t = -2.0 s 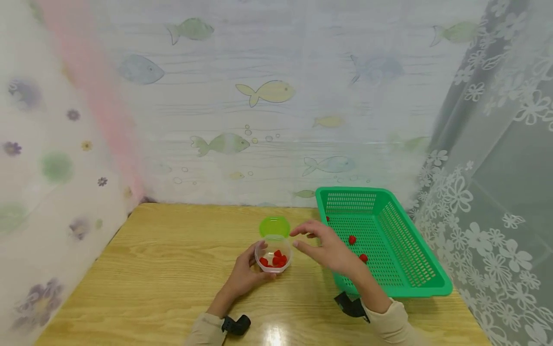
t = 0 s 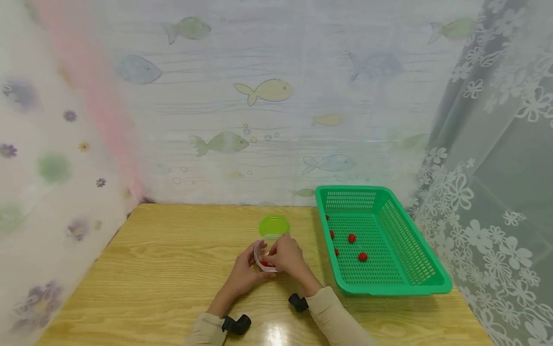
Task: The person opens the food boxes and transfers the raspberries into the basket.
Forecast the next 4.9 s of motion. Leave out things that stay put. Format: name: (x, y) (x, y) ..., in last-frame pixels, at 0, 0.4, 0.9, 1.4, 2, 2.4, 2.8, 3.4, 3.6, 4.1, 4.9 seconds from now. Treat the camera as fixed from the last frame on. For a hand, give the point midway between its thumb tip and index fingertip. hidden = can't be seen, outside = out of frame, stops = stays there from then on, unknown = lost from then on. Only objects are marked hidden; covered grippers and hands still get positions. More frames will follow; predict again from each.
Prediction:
right hand: (263, 261) (262, 261) (264, 256) (266, 252) (265, 254) (267, 259) (264, 257) (265, 256) (265, 256) (264, 257) (266, 247)

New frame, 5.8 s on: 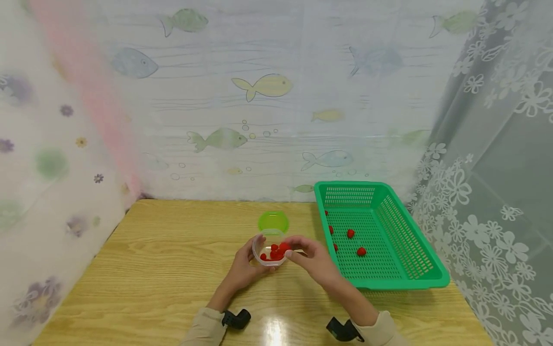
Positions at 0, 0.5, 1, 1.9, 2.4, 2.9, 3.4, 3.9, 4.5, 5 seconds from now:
red raspberry: (284, 247) (312, 236) (332, 217) (350, 201) (352, 205) (330, 221) stops
right hand: (280, 248) (308, 238) (329, 220) (350, 203) (351, 207) (352, 204) (324, 212) (282, 244) (270, 246) (264, 247)

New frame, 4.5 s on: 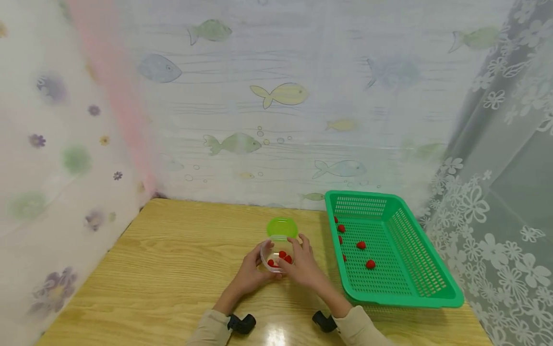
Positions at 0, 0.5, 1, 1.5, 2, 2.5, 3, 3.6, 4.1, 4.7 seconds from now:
red raspberry: hidden hidden hidden hidden hidden hidden (277, 255) (280, 246) (281, 240) (284, 246)
right hand: (280, 249) (273, 250) (272, 264) (274, 267) (276, 267) (273, 266) (272, 259) (277, 249) (278, 243) (279, 247)

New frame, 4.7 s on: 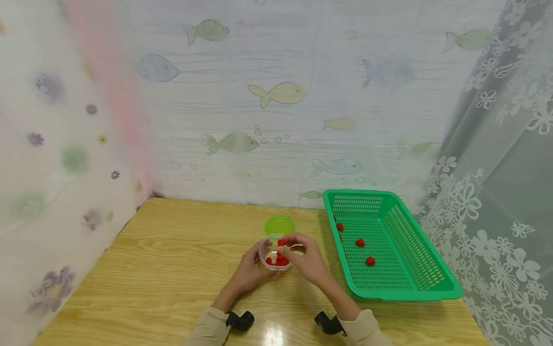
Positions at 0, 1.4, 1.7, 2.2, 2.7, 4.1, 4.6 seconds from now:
red raspberry: (282, 243) (344, 223) (352, 217) (362, 210) (369, 207) (366, 234) (366, 234)
right hand: (277, 245) (341, 228) (346, 222) (359, 212) (366, 210) (360, 214) (327, 245)

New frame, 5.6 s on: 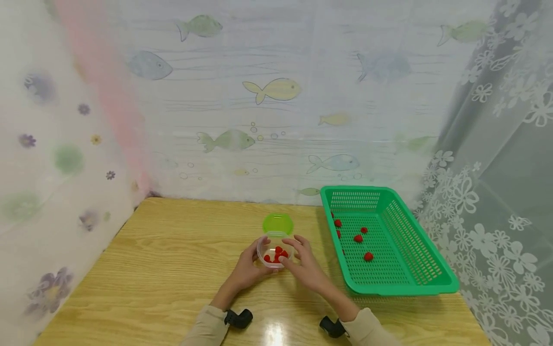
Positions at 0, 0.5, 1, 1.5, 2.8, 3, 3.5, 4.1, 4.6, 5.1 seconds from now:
right hand: (279, 249) (269, 243) (265, 252) (268, 259) (269, 261) (269, 261) (270, 256) stops

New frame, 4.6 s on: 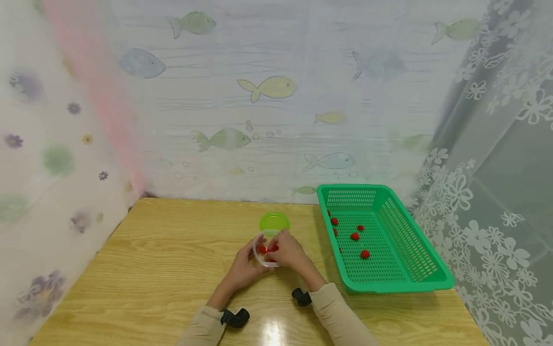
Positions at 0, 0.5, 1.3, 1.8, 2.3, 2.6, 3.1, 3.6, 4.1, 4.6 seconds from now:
red raspberry: hidden hidden (274, 241) (275, 231) (281, 230) (297, 223) (327, 208) (343, 202) (356, 199) (361, 197)
right hand: (265, 255) (265, 254) (272, 244) (272, 233) (278, 232) (294, 225) (324, 210) (341, 204) (353, 200) (358, 198)

